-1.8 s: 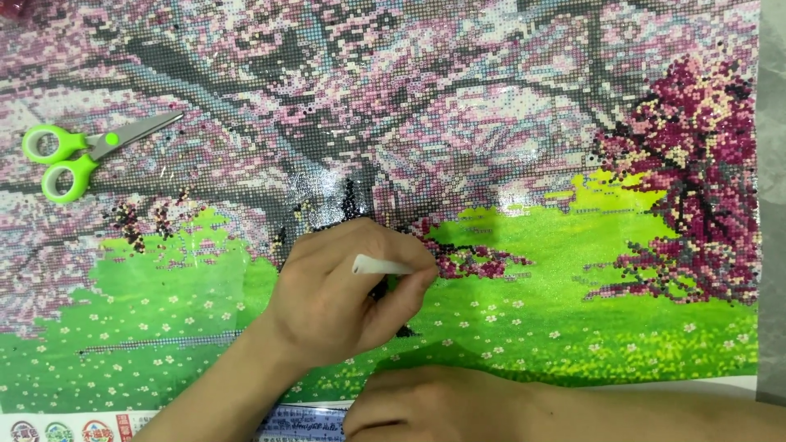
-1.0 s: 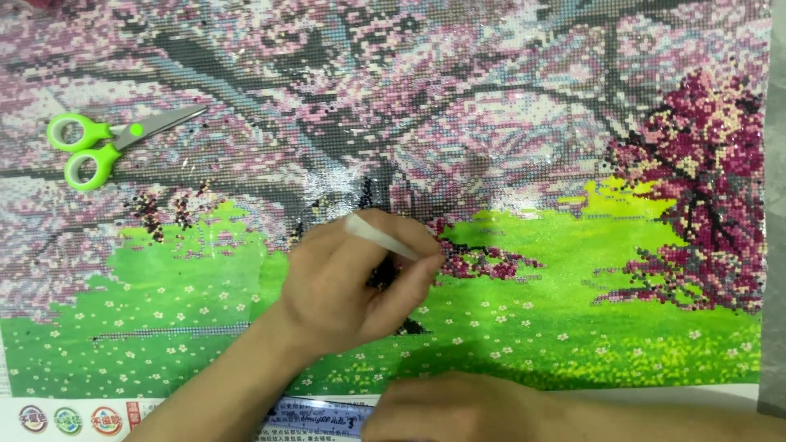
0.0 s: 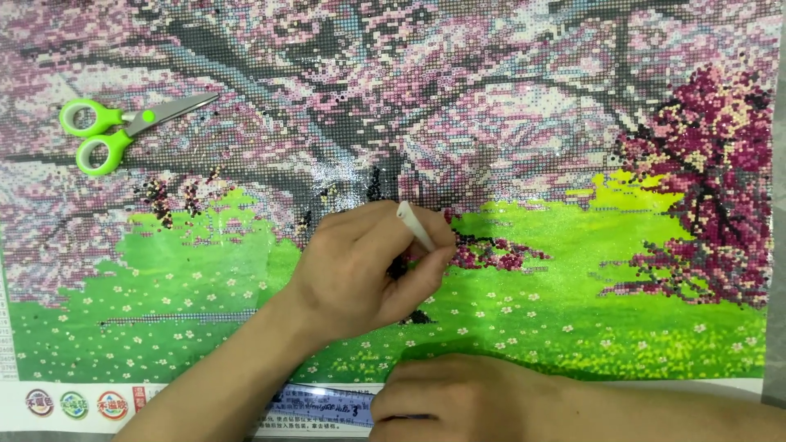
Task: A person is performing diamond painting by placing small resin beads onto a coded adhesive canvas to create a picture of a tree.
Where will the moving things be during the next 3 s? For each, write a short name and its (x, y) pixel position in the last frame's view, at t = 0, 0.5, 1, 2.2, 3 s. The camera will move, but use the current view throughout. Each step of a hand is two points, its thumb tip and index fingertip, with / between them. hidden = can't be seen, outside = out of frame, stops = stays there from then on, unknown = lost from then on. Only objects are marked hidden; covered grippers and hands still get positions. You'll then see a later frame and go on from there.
translucent white diamond painting pen: (418, 228) (419, 235) (417, 234) (416, 239) (254, 335)
left hand: (448, 247)/(432, 251) (454, 256)/(443, 253) (453, 254)/(438, 254) (458, 260)/(447, 254) (381, 337)/(368, 326)
right hand: (388, 441)/(381, 441) outside/(381, 441) outside/(384, 441) (387, 441)/(386, 440) outside

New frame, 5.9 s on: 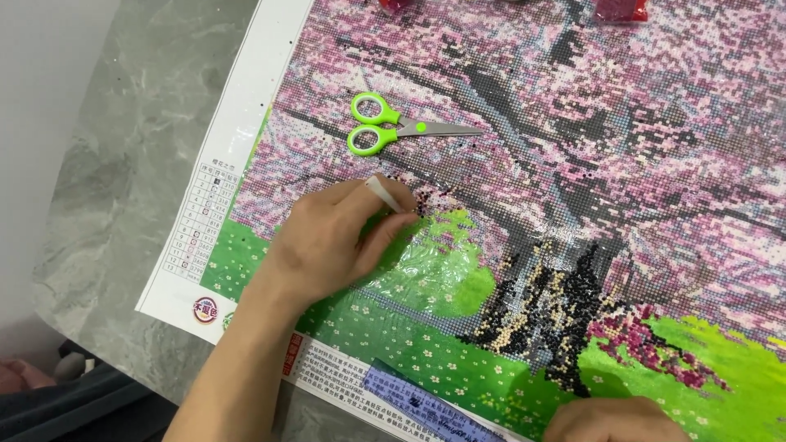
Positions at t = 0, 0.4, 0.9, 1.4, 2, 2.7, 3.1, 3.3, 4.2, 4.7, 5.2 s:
translucent white diamond painting pen: (387, 196) (377, 193) (457, 294) (709, 374) (734, 354) (726, 353) (729, 361) (730, 364) (729, 357) (713, 343) (719, 350)
left hand: (410, 218)/(408, 210) (411, 217)/(405, 211) (500, 341)/(497, 314) outside/(765, 420) (779, 388)/(772, 373) (762, 381)/(755, 370) (771, 387)/(765, 376) (769, 388)/(766, 378) (769, 385)/(760, 376) (752, 377)/(746, 362) (757, 377)/(751, 369)

